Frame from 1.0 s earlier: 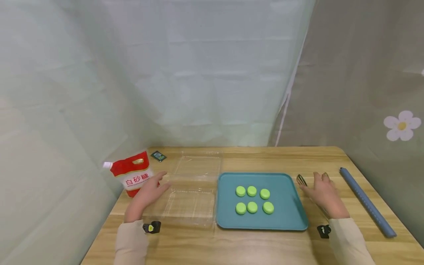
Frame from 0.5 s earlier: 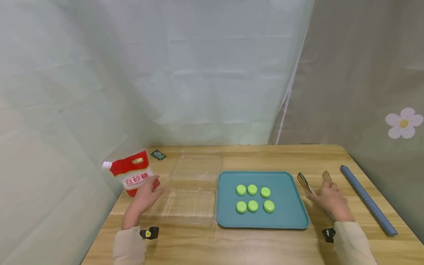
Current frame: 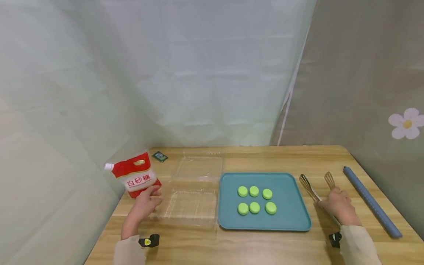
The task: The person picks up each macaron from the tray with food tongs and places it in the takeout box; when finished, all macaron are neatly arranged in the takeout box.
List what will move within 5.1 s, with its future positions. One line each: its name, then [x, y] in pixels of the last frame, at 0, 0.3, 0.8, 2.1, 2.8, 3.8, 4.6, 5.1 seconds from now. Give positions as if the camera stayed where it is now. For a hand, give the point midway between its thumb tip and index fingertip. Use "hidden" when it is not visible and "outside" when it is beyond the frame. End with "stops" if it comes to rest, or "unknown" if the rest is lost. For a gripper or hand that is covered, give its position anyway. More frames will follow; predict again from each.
metal food tongs: [324, 197] [325, 198] [331, 192] [314, 194] [298, 194] [294, 194] [282, 183] [263, 177]
green macaron: [267, 194] [267, 194] [267, 194] [267, 194] [267, 194] [267, 192] [254, 180] [236, 176]
right hand: [320, 200] [319, 201] [327, 198] [312, 202] [298, 203] [296, 204] [281, 192] [264, 186]

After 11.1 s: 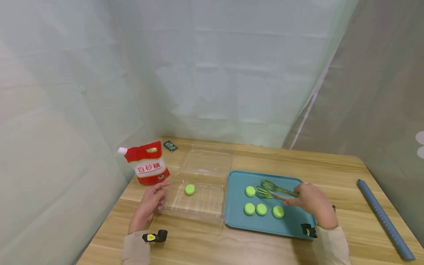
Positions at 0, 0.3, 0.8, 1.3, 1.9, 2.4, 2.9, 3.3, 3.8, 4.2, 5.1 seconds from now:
metal food tongs: [286, 194] [286, 194] [284, 188] [273, 182] [248, 185] [232, 185] [225, 185] [222, 185] [222, 185] [224, 185] [253, 181]
green macaron: [262, 192] [263, 190] [259, 179] [247, 169] [222, 175] [209, 182] [205, 187] [203, 190] stops
right hand: [282, 202] [282, 202] [283, 199] [272, 194] [251, 196] [234, 194] [225, 192] [222, 192] [222, 193] [224, 192] [253, 192]

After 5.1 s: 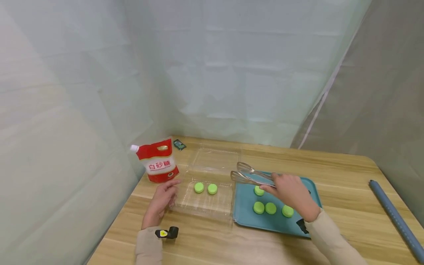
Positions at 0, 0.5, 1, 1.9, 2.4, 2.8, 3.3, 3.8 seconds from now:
metal food tongs: [262, 180] [281, 184] [286, 192] [287, 194] [291, 194] [288, 188] [281, 178] [259, 176]
green macaron: [259, 191] [259, 191] [259, 191] [260, 190] [264, 190] [258, 186] [249, 177] [228, 178]
right hand: [263, 191] [281, 196] [288, 203] [288, 206] [292, 205] [289, 199] [283, 189] [261, 186]

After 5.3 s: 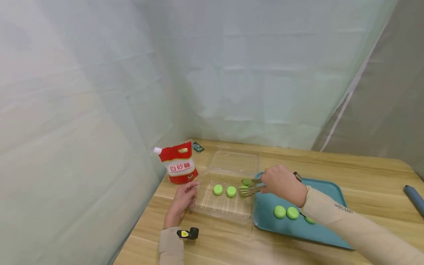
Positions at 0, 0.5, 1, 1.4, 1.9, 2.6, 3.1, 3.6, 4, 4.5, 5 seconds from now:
metal food tongs: [262, 185] [259, 186] [266, 182] [283, 186] [298, 196] [307, 208] [304, 207] [309, 205] [310, 199] [295, 193] [271, 191]
green macaron: [280, 212] [280, 212] [280, 212] [280, 212] [280, 212] [280, 212] [280, 210] [280, 204] [276, 196] [261, 191] [240, 191]
right hand: [261, 193] [257, 191] [264, 191] [282, 197] [297, 207] [303, 219] [302, 217] [309, 216] [311, 211] [298, 205] [272, 202]

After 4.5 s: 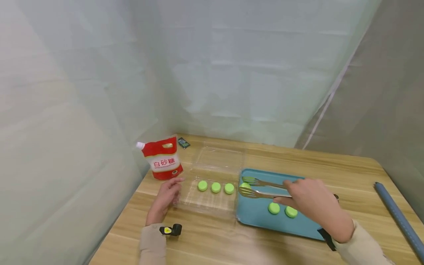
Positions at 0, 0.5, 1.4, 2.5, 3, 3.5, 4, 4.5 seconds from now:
metal food tongs: [277, 191] [255, 188] [227, 190] [223, 192] [234, 190] [251, 187] [274, 192] [290, 196]
green macaron: [245, 188] [224, 188] [204, 196] [200, 199] stops
right hand: [279, 202] [255, 199] [226, 199] [221, 200] [233, 199] [250, 198] [275, 205] [290, 210]

